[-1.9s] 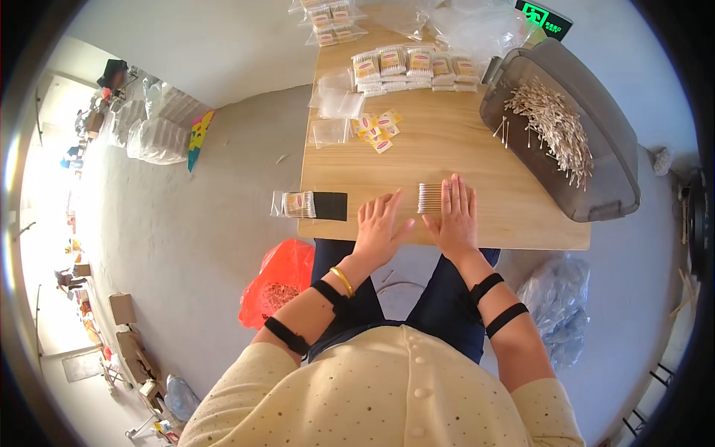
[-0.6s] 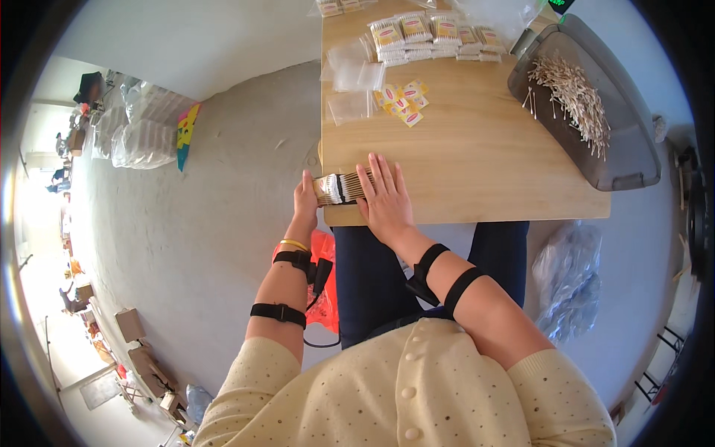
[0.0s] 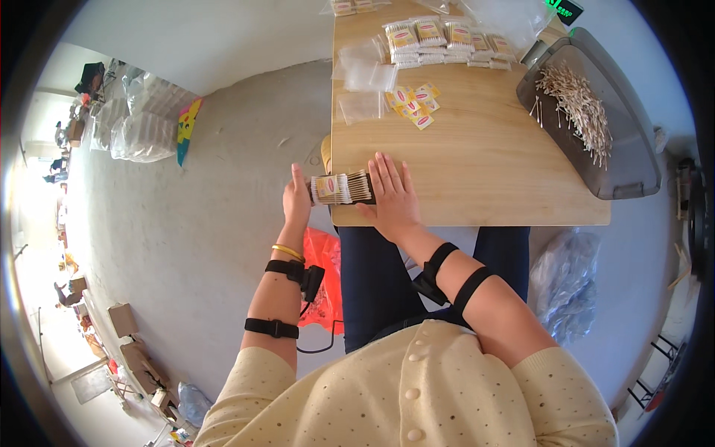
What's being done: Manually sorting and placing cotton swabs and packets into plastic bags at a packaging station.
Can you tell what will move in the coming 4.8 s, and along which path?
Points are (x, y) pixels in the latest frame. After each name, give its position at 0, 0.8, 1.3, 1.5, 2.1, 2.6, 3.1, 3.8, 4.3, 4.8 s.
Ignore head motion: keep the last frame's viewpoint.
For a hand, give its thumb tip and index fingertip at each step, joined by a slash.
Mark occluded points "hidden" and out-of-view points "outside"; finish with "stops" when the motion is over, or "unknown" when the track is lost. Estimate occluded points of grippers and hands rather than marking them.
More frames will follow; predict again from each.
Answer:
small labeled cotton swab packet: (325, 189) (326, 191) (314, 191) (314, 191) (298, 191) (290, 197) (428, 234) (502, 235) (484, 195) (477, 190)
left hand: (296, 166)/(312, 191) (317, 181)/(324, 180) (319, 183)/(323, 183) (321, 184)/(325, 184) (303, 185)/(311, 186) (286, 189)/(303, 175) (411, 219)/(398, 175) (484, 204)/(479, 196) (466, 176)/(462, 177) (467, 183)/(458, 185)
right hand: (357, 204)/(373, 161) (355, 205)/(358, 171) (336, 203)/(329, 183) (342, 209)/(329, 197) (323, 203)/(317, 203) (326, 195)/(331, 193) (455, 198)/(453, 189) (515, 203)/(507, 191) (496, 179)/(492, 174) (476, 187)/(487, 189)

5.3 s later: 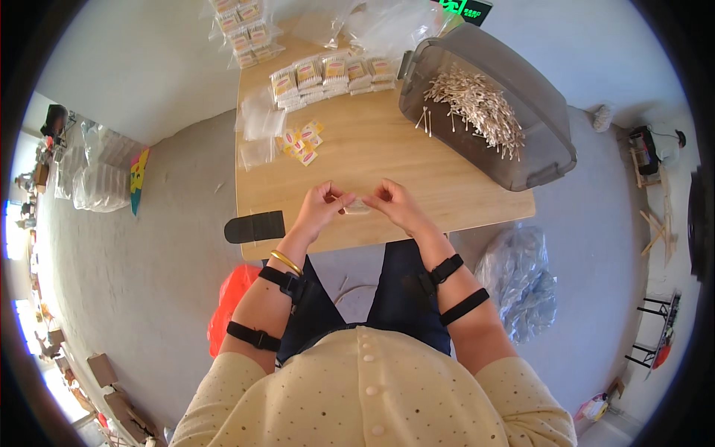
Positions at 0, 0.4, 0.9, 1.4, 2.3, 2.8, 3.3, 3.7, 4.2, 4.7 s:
small labeled cotton swab packet: (356, 206) (357, 215) (350, 226) (353, 211) (353, 207) (348, 204) (356, 252) (370, 292) (367, 306) (368, 312)
left hand: (355, 198)/(346, 197) (365, 224)/(363, 206) (343, 230)/(345, 224) (341, 208)/(333, 210) (351, 201)/(340, 192) (338, 226)/(338, 212) (353, 315)/(341, 301) (353, 357)/(351, 359) (343, 370)/(340, 380) (345, 372)/(342, 385)
right hand: (362, 199)/(376, 202) (369, 198)/(375, 203) (365, 231)/(368, 223) (370, 210)/(380, 207) (356, 207)/(364, 200) (378, 218)/(375, 218) (369, 296)/(370, 274) (380, 348)/(376, 340) (374, 376)/(374, 367) (376, 375)/(372, 373)

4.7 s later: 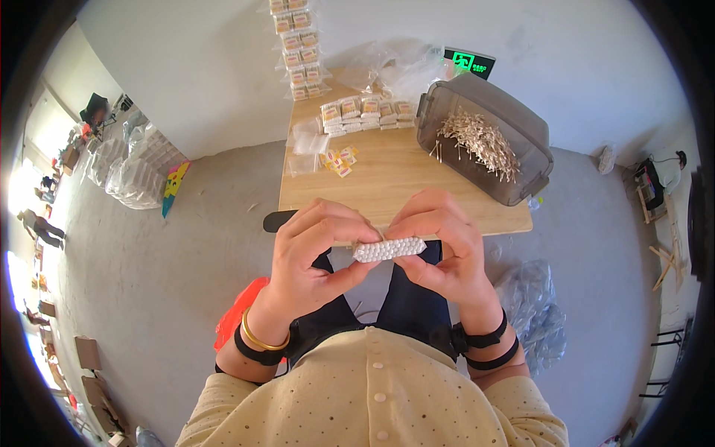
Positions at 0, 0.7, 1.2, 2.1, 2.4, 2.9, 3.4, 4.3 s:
small labeled cotton swab packet: (389, 249) (366, 233) (361, 236) (392, 114) (406, 123) (388, 110) stops
large clear plastic bag: hidden hidden hidden (413, 71) (413, 71) (395, 57) (346, 163) (302, 213)
left hand: (373, 254)/(374, 238) (369, 238)/(360, 200) (357, 222)/(357, 219) (351, 216)/(345, 213) (357, 221)/(353, 217) (341, 205)/(339, 200) (342, 174)/(344, 172) (334, 226)/(326, 219)
right hand: (397, 255)/(395, 233) (383, 242)/(382, 215) (371, 212)/(373, 220) (396, 116)/(407, 110) (411, 109)/(421, 102) (393, 68)/(402, 56) (344, 179)/(350, 172) (341, 221)/(338, 210)

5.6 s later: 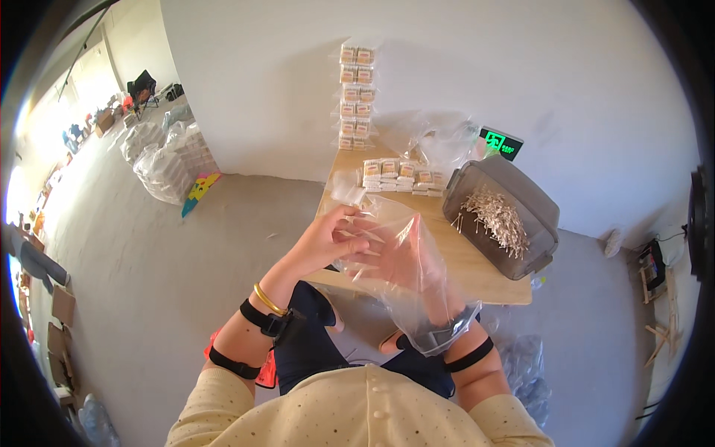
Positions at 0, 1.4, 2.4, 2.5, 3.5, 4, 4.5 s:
large clear plastic bag: (402, 268) (359, 245) (342, 236) (342, 234) (348, 223) (366, 231) (363, 241)
stack of cotton swab packets: hidden hidden (434, 180) (432, 179) (416, 210) (415, 254) (414, 263)
left hand: (365, 237)/(364, 223) (384, 290)/(367, 257) (325, 254)/(331, 246) (325, 255)/(332, 246) (334, 246)/(346, 221) (346, 242)/(359, 221) (344, 250)/(359, 230)
right hand: (403, 219)/(356, 225) (356, 244)/(354, 217) (409, 175)/(423, 173) (406, 176)/(421, 171) (414, 218)/(420, 210) (414, 262)/(419, 253) (416, 264)/(425, 258)

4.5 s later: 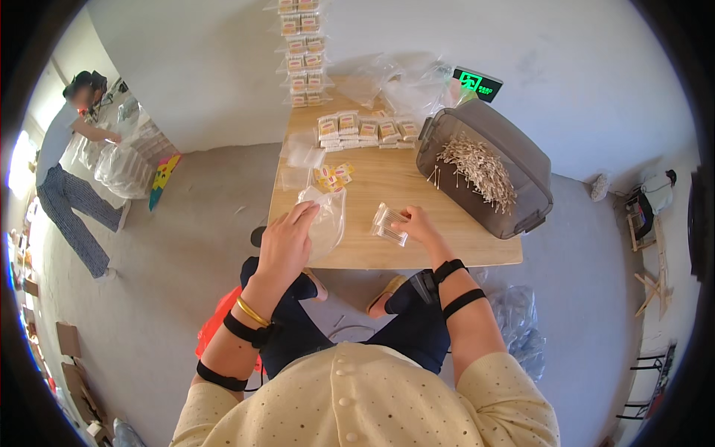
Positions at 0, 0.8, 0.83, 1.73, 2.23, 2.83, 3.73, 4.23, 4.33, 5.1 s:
large clear plastic bag: (322, 221) (315, 209) (323, 206) (357, 264) (363, 273) (361, 278) (348, 272) (317, 251) (319, 246) (328, 253)
stack of cotton swab packets: (390, 225) (333, 217) (330, 212) (315, 221) (316, 232) (313, 249) (305, 245) (281, 243) (279, 246) (289, 251)
left hand: (303, 234)/(316, 208) (347, 244)/(364, 215) (356, 250)/(375, 220) (310, 180)/(333, 199) (308, 215)/(328, 202) (320, 222)/(340, 222) (322, 250)/(331, 237) (287, 241)/(294, 241) (285, 246)/(293, 245) (299, 258)/(303, 255)
right hand: (391, 227)/(401, 218) (345, 239)/(344, 227) (341, 237)/(341, 226) (326, 237)/(320, 211) (332, 240)/(330, 215) (336, 238)/(328, 210) (315, 270)/(311, 249) (349, 245)/(349, 248) (364, 182)/(368, 185) (331, 133)/(358, 109)

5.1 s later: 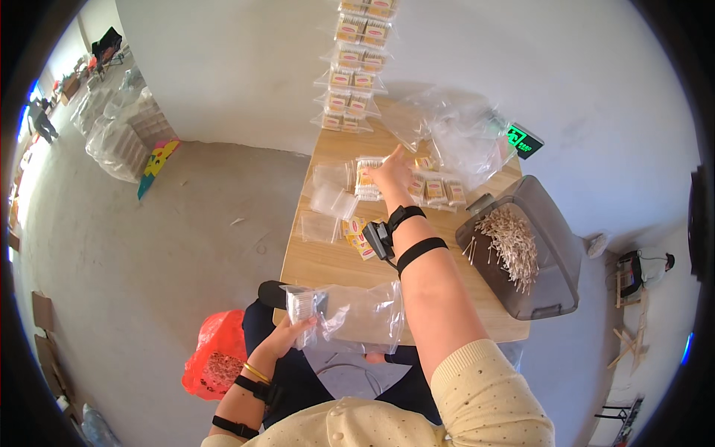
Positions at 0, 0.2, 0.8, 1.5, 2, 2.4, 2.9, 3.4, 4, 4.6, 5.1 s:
large clear plastic bag: (346, 315) (352, 313) (337, 315) (350, 310) (345, 304) (339, 306) (354, 323) (362, 332) (365, 313) stops
stack of cotton swab packets: (302, 306) (306, 304) (307, 306) (306, 304) (299, 300) (291, 307) (308, 311) (324, 303) (331, 287) (338, 288) (339, 286)
stack of cotton swab packets: (388, 175) (398, 164) (356, 172) (412, 226) (435, 299) (399, 313) (355, 318) (344, 323) (346, 304) (348, 299) (349, 298)
left hand: (314, 319)/(316, 310) (316, 316)/(320, 308) (318, 320)/(320, 306) (317, 314)/(321, 304) (307, 305)/(313, 301) (295, 306)/(307, 304) (313, 312)/(319, 306) (335, 327)/(333, 308) (322, 315)/(318, 274) (350, 312)/(328, 276) (349, 298)/(336, 270)
right hand: (367, 172)/(403, 149) (387, 163)/(409, 155) (334, 187)/(341, 185) (408, 229)/(425, 211) (429, 297)/(430, 290) (388, 317)/(385, 307) (353, 335)/(349, 319) (343, 329)/(333, 305) (351, 308)/(347, 295) (353, 305)/(356, 288) (347, 303)/(352, 286)

